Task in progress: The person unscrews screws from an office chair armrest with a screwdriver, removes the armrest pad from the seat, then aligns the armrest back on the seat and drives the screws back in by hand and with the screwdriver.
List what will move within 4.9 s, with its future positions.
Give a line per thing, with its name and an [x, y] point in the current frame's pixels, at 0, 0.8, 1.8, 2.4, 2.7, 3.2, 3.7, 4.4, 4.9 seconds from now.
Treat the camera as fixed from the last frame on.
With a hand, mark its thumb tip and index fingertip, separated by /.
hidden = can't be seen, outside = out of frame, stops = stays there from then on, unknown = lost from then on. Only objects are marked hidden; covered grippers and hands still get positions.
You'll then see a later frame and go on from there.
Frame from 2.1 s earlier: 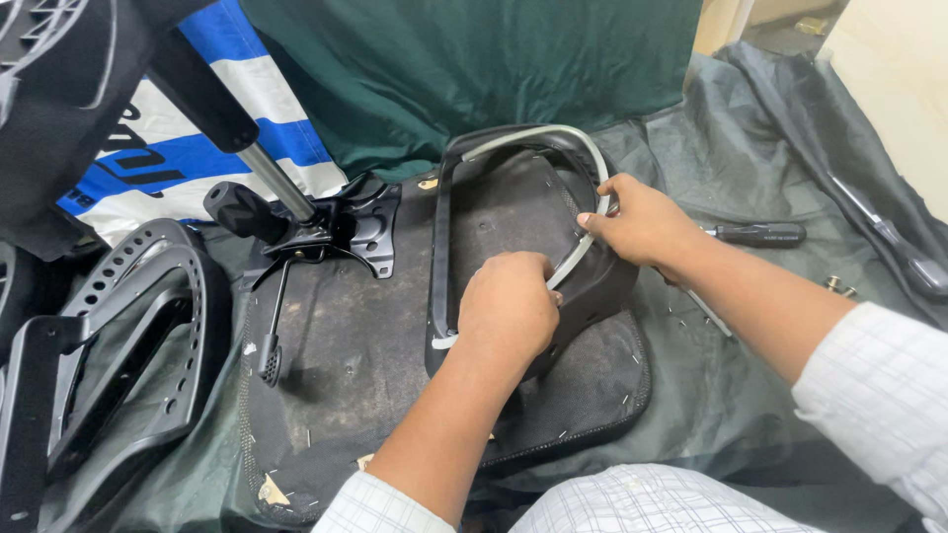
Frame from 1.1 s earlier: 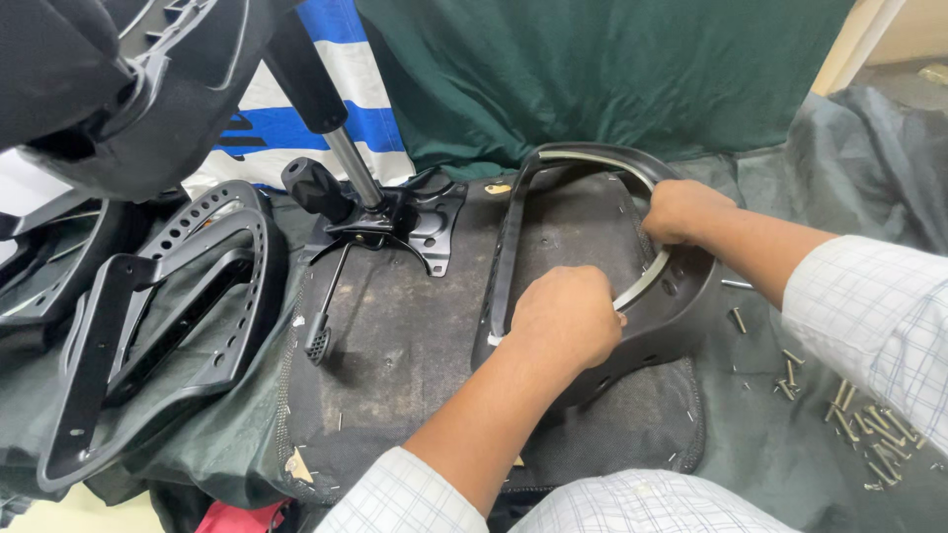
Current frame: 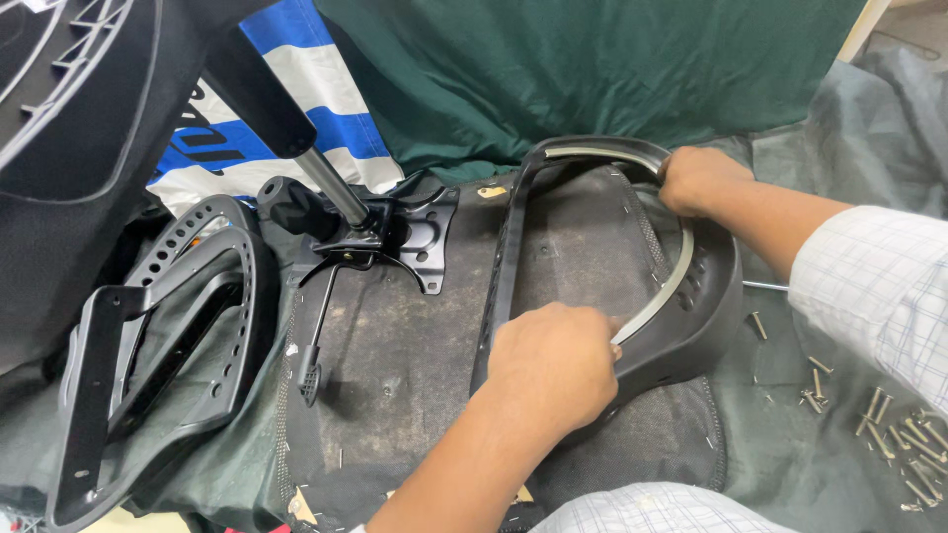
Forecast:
black loop armrest with grey trim: [714, 281] [707, 279] [706, 278] [700, 287] [706, 285] [703, 277] [709, 265] [703, 279] [689, 302]
curved light grey trim strip: [687, 252] [684, 254] [683, 253] [677, 261] [680, 260] [680, 255] [683, 246] [680, 256] [654, 281]
red and black screwdriver: hidden hidden hidden hidden hidden hidden [723, 226] [707, 249] [726, 320]
left hand: [610, 355]/[617, 345] [555, 372]/[570, 361] [563, 371]/[573, 370] [580, 362]/[566, 374] [634, 424]/[592, 321] [636, 406]/[597, 316] [635, 403]/[603, 306] [637, 371]/[644, 283] [638, 392]/[629, 285]
right hand: [679, 195]/[660, 182] [662, 194]/[639, 148] [600, 189]/[565, 138] [602, 212]/[557, 143] [582, 189]/[541, 147] [607, 193]/[572, 130] [646, 195]/[608, 143] [653, 202]/[658, 199] [651, 258]/[669, 276]

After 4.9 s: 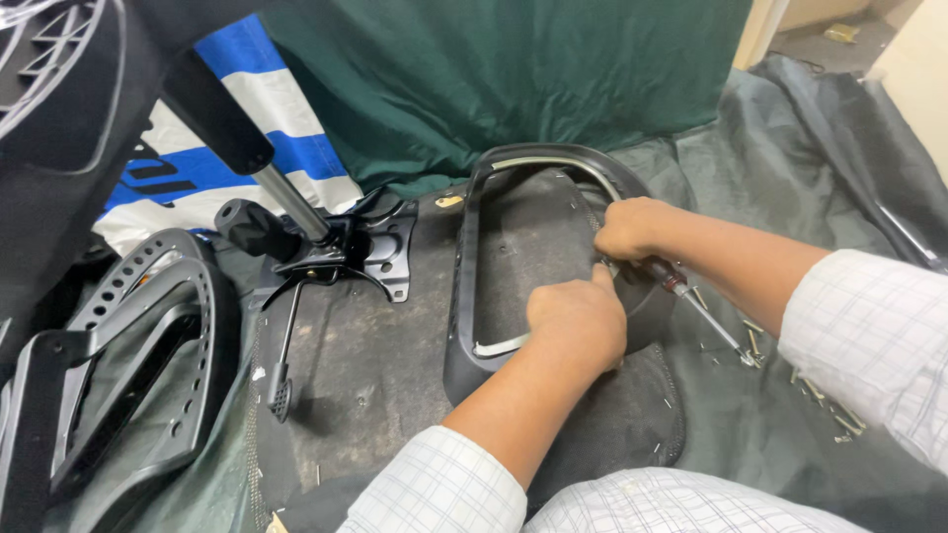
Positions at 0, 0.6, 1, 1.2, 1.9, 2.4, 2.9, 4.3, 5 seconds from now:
black loop armrest with grey trim: [646, 275] [654, 238] [663, 234] [658, 235] [559, 315] [467, 414] [345, 423] outside outside
curved light grey trim strip: [613, 261] [629, 233] [643, 228] [641, 229] [528, 305] [437, 410] [300, 403] outside outside
red and black screwdriver: [681, 290] [740, 379] [771, 385] [787, 388] [665, 494] outside [475, 507] outside outside
left hand: [612, 359]/[591, 265] [622, 347]/[599, 266] [604, 393]/[557, 329] [586, 427]/[537, 364] outside/[464, 510] outside outside outside outside
right hand: [608, 243]/[627, 258] [624, 282]/[615, 275] [669, 324]/[621, 260] [657, 333]/[613, 269] [586, 377]/[608, 341] [450, 498]/[479, 502] [375, 491]/[400, 465] outside outside

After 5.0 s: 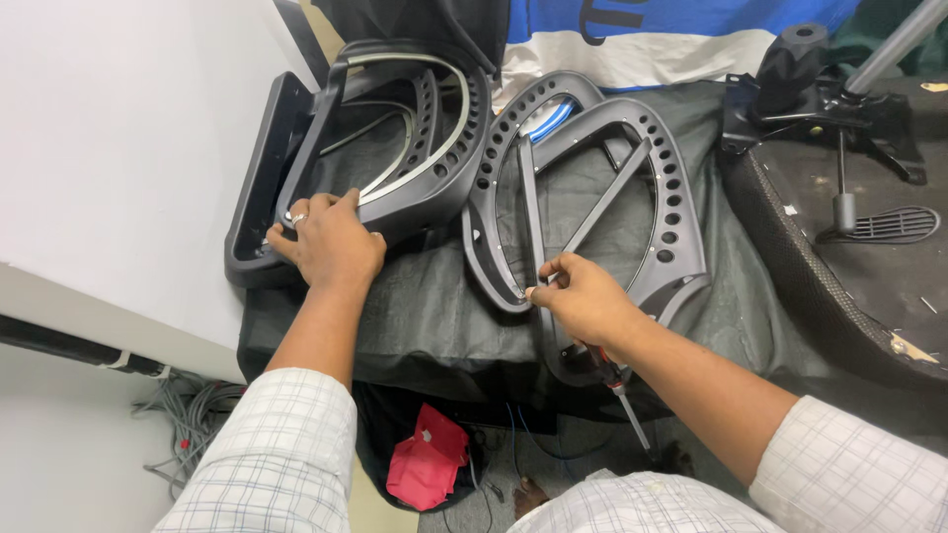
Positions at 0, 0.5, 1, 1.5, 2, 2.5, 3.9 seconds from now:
black loop armrest with grey trim: [459, 152] [478, 165] stops
red and black screwdriver: [612, 378] [613, 398] [638, 396] [708, 421] outside hidden hidden
black perforated loop armrest: [668, 170] [684, 160] [698, 172] [740, 168] [933, 158] outside outside
left hand: [373, 244]/[356, 198] [546, 288]/[528, 257] [511, 255]/[488, 240] [599, 285]/[602, 292] [903, 360]/[885, 326] outside outside
right hand: [532, 295]/[545, 277] [542, 305]/[553, 295] [559, 328]/[559, 331] [632, 306]/[621, 301] [832, 443]/[799, 400] outside outside

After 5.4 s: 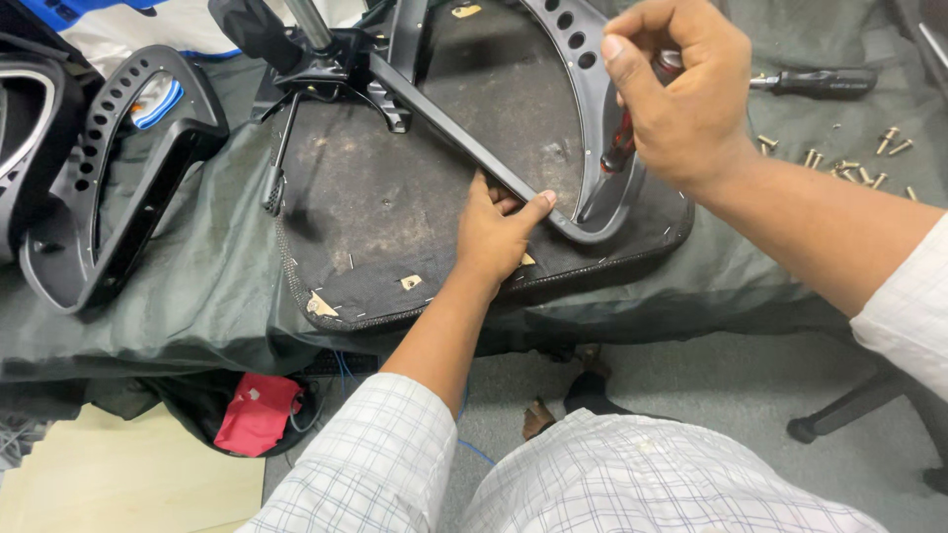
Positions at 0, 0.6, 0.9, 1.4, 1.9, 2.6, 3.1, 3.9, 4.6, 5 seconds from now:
red and black screwdriver: [616, 152] [585, 109] [554, 112] [556, 104] [593, 40] [730, 48] [774, 27] [786, 57] [743, 50] [737, 40]
black perforated loop armrest: [570, 27] outside outside outside outside outside outside outside stops
left hand: [551, 201]/[504, 162] [535, 172]/[497, 141] [551, 179]/[522, 202] [565, 216]/[508, 155] [595, 217]/[570, 187] [641, 176]/[627, 189] [668, 148]/[650, 174] [666, 163]/[650, 176] [683, 150]/[651, 183] [677, 153]/[653, 185]
right hand: [611, 44]/[616, 45] [569, 115]/[596, 44] [534, 139]/[543, 51] [543, 132]/[548, 51] [577, 59]/outside [744, 29]/outside [776, 32]/outside [816, 47]/outside [759, 36]/outside [763, 33]/outside

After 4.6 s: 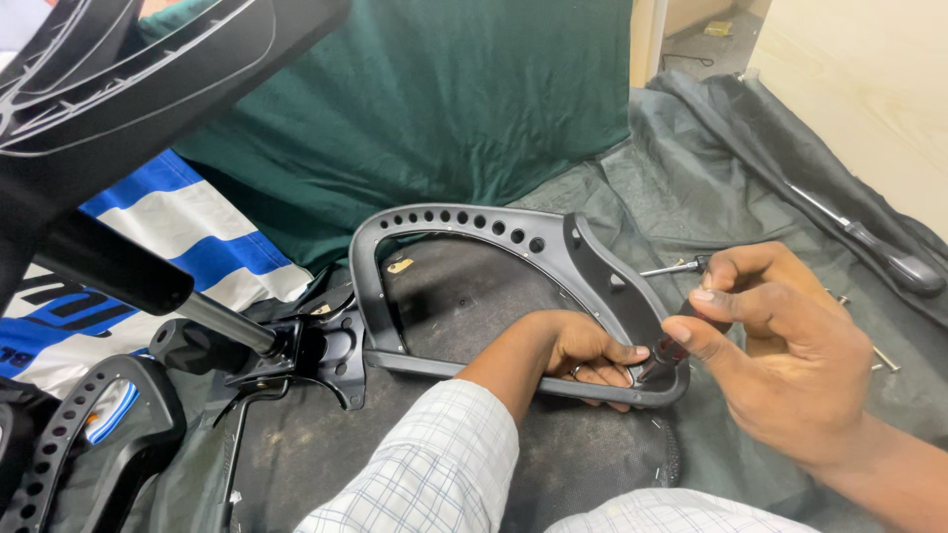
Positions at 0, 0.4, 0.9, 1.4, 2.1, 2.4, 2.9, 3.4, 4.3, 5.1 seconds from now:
red and black screwdriver: [674, 343] [666, 340] [666, 336] [648, 336] [647, 332] [676, 331] [656, 332] [656, 332] [659, 332] [648, 344]
left hand: [647, 353]/[630, 387] [643, 356]/[632, 387] [641, 359]/[632, 384] [627, 364]/[626, 382] [639, 372]/[629, 389] [645, 359]/[624, 389] [636, 363]/[628, 387] [652, 335]/[631, 396] [621, 378]/[624, 389] [625, 375]/[629, 386]
right hand: [682, 330]/[699, 303] [684, 331]/[684, 306] [665, 321]/[675, 299] [646, 350]/[663, 329] [656, 330]/[659, 308] [658, 331]/[690, 298] [675, 318]/[669, 299] [680, 299]/[674, 282] [668, 320]/[673, 300] [649, 340]/[661, 321]

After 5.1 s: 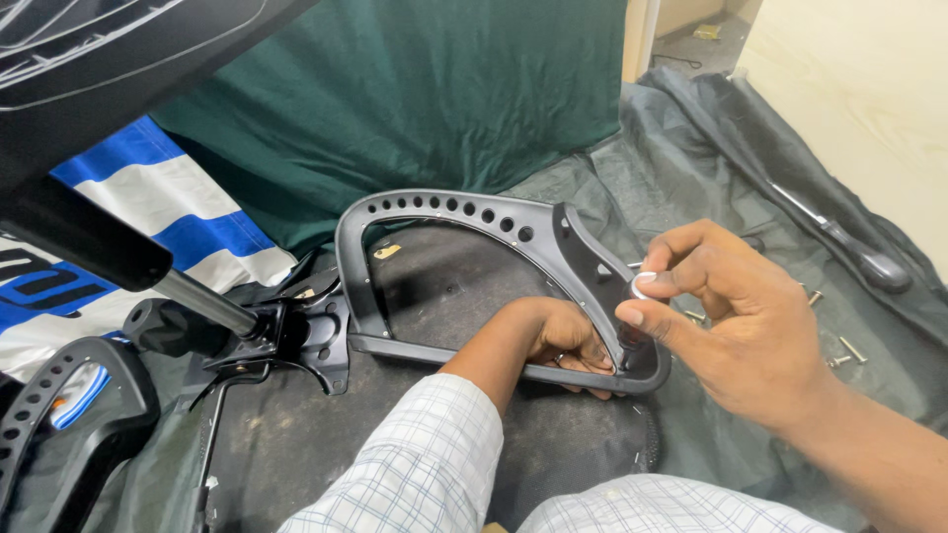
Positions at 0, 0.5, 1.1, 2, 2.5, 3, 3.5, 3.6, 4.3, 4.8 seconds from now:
red and black screwdriver: [634, 323] [610, 340] [642, 337] [636, 311] [624, 322] [662, 322] [651, 320] [647, 316] [639, 311] [652, 310]
left hand: [608, 363]/[612, 374] [604, 362]/[610, 375] [600, 368]/[604, 374] [613, 343]/[616, 371] [613, 351]/[610, 370] [621, 361]/[613, 379] [621, 354]/[609, 374] [618, 351]/[611, 373] stops
right hand: [636, 318]/[647, 301] [603, 347]/[619, 328] [626, 347]/[644, 325] [610, 320]/[636, 300] [627, 323]/[636, 313] [645, 335]/[680, 311] [635, 333]/[665, 308] [627, 327]/[658, 305] [627, 314]/[642, 294] [628, 319]/[663, 299]

